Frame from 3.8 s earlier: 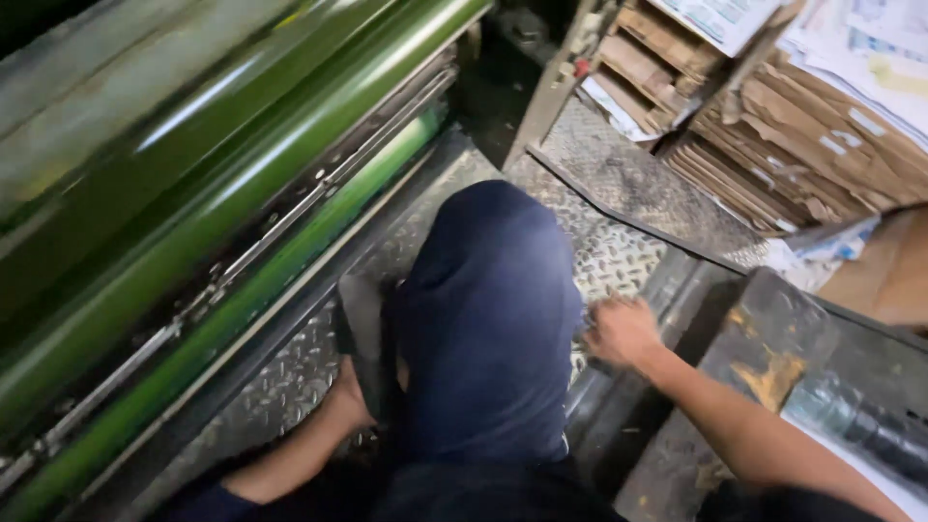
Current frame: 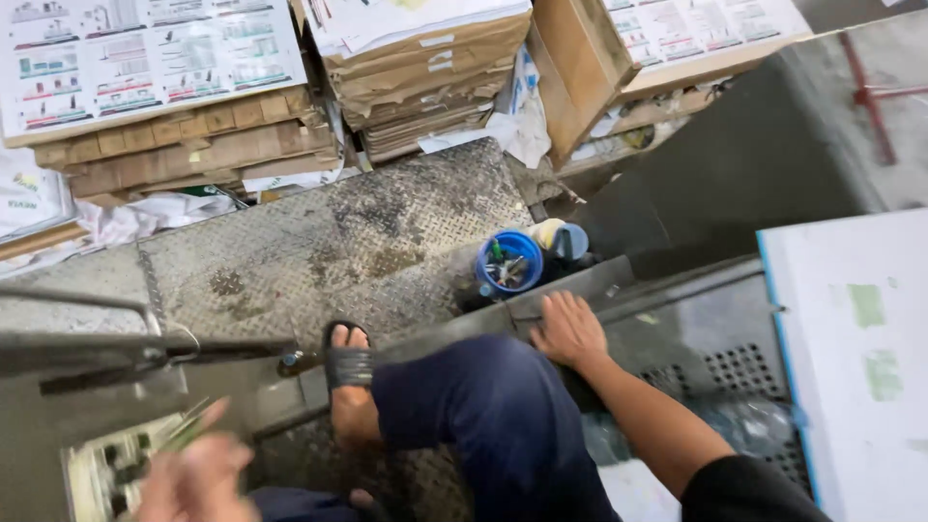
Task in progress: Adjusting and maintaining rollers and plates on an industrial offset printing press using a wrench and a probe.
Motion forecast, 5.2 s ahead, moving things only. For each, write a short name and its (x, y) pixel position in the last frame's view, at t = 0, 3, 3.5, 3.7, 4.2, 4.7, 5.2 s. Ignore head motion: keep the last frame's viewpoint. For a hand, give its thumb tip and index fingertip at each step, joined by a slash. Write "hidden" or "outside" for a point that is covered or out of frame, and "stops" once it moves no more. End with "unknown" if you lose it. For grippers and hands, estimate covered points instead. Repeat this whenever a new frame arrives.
green open-end wrench: (186, 428) outside outside outside outside outside outside
left hand: (231, 429)/(250, 427) (8, 170)/(39, 171) outside outside outside outside outside

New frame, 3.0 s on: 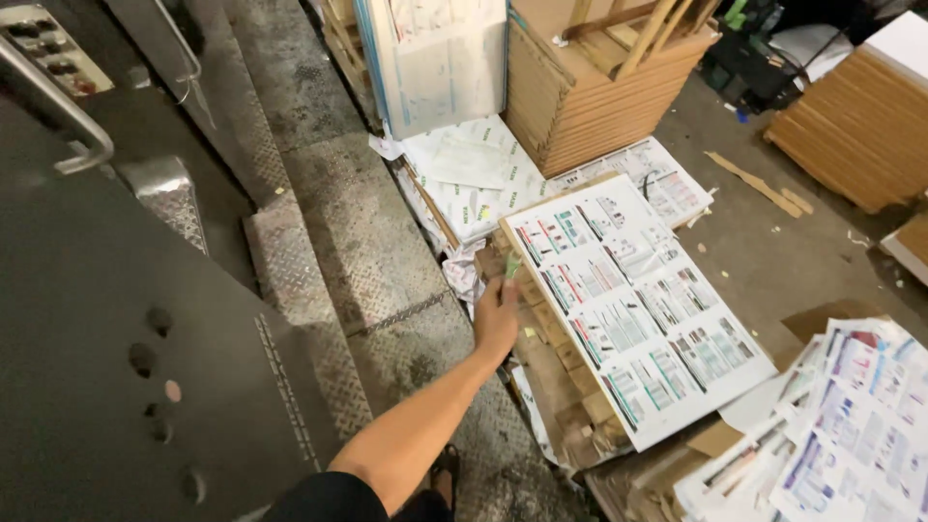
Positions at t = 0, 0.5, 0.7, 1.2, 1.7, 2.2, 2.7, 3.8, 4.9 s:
green open-end wrench: (512, 268) (472, 175) (472, 159) (426, 125) (76, 176) outside outside outside outside
metal probe with dark handle: hidden hidden hidden (444, 117) (80, 160) outside outside outside outside
left hand: (514, 283)/(518, 290) (477, 188)/(484, 195) (470, 171)/(472, 174) (418, 129)/(425, 133) (89, 213)/(103, 208) outside outside outside outside

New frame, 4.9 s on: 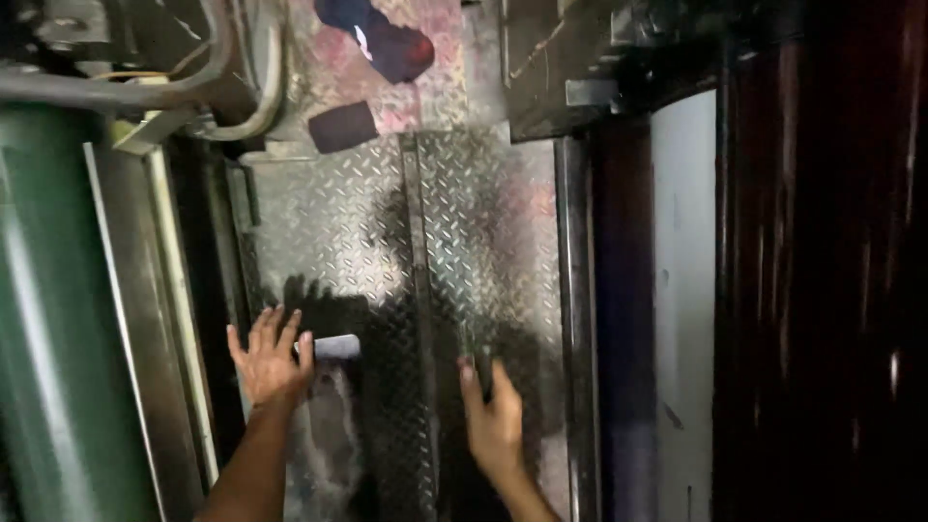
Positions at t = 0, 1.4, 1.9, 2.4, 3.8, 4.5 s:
green open-end wrench: (467, 348) outside outside outside outside outside
metal probe with dark handle: (484, 374) outside outside outside hidden hidden
right hand: (466, 374)/(465, 368) outside outside outside outside outside

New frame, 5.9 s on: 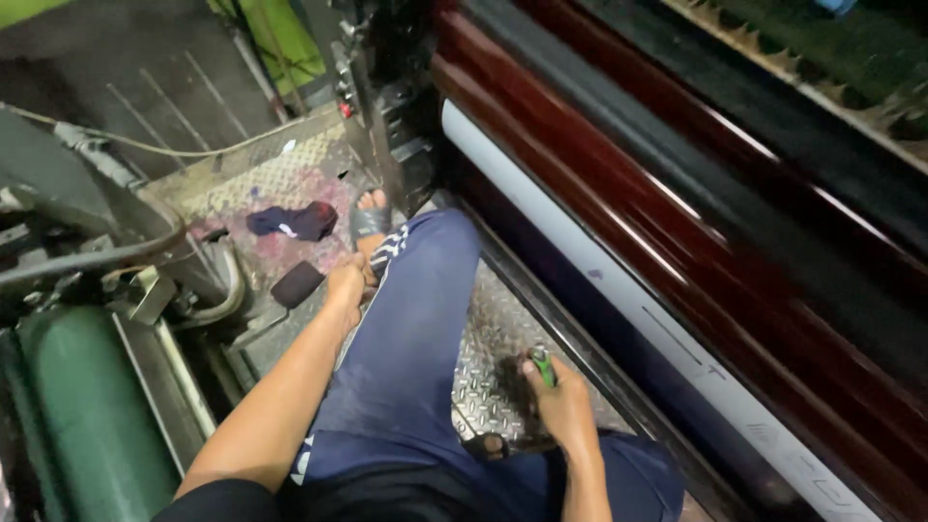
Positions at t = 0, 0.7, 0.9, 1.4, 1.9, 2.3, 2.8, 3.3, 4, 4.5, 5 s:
green open-end wrench: (545, 368) (507, 275) (509, 261) (509, 274) (477, 333) (594, 388) hidden hidden hidden hidden hidden
metal probe with dark handle: hidden hidden hidden hidden hidden hidden hidden (645, 489) (683, 475) (687, 496) (691, 518)
left hand: (363, 254)/(372, 257) (396, 285)/(401, 280) (406, 252)/(401, 245) (419, 229)/(417, 221) (369, 265)/(380, 265) (355, 168)/(365, 176) (309, 115)/(321, 129) (311, 146)/(304, 124) unknown
right hand: (527, 366)/(526, 362) (488, 275)/(487, 273) (483, 265)/(479, 264) (490, 276)/(489, 280) (464, 346)/(463, 342) (572, 389)/(583, 383) unknown

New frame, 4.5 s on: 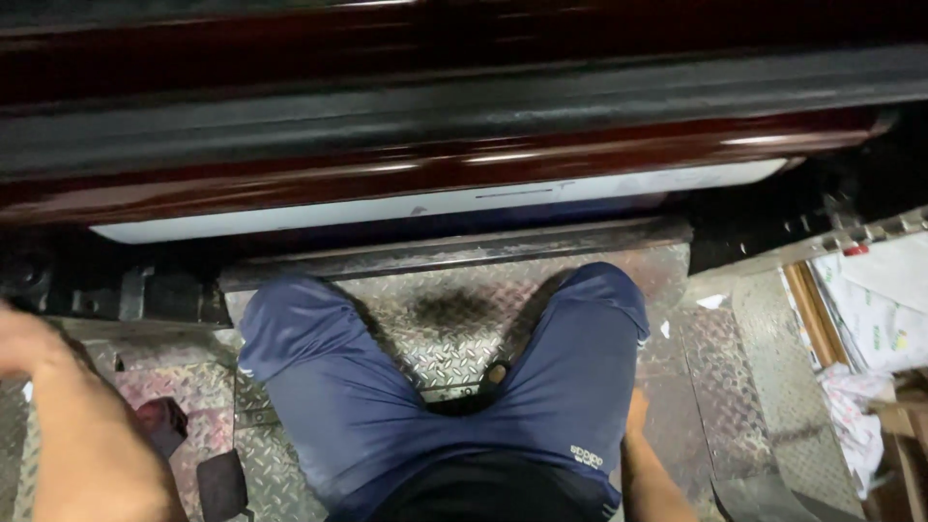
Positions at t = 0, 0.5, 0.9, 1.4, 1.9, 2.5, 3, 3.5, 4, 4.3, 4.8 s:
metal probe with dark handle: (614, 292) (629, 304) (641, 314) (458, 335) (450, 342) (469, 338) stops
right hand: (615, 381)/(627, 386) (621, 383)/(621, 398) (639, 296)/(622, 295) (445, 338)/(448, 324) (461, 352)/(459, 339) (465, 362)/(462, 359) (466, 350)/(466, 349) stops

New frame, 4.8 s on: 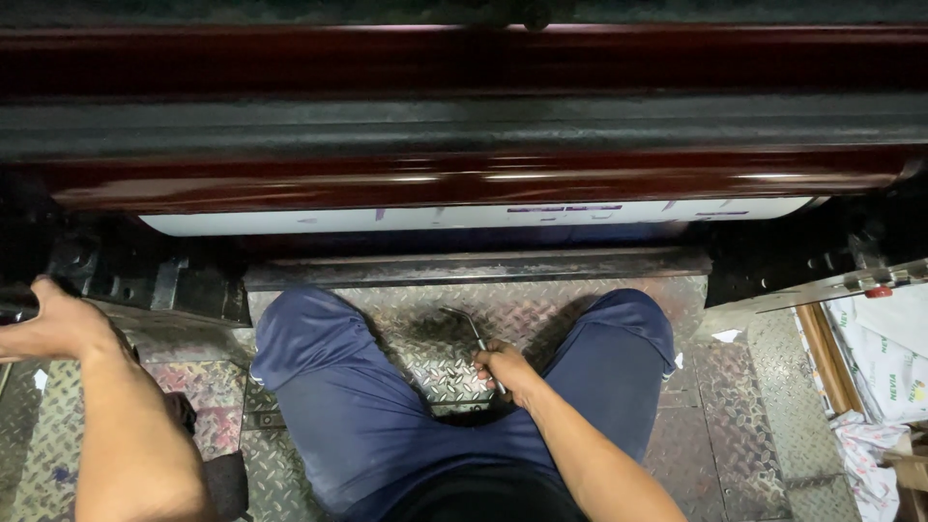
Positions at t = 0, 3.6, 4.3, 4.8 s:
metal probe with dark handle: (483, 347) (618, 267) (615, 267) (626, 263)
left hand: (46, 293)/outside (164, 273)/(115, 271) (483, 323)/(483, 307) (566, 336)/(565, 313)
right hand: (475, 354)/(477, 358) (610, 281)/(619, 275) (605, 276)/(616, 266) (614, 273)/(622, 262)

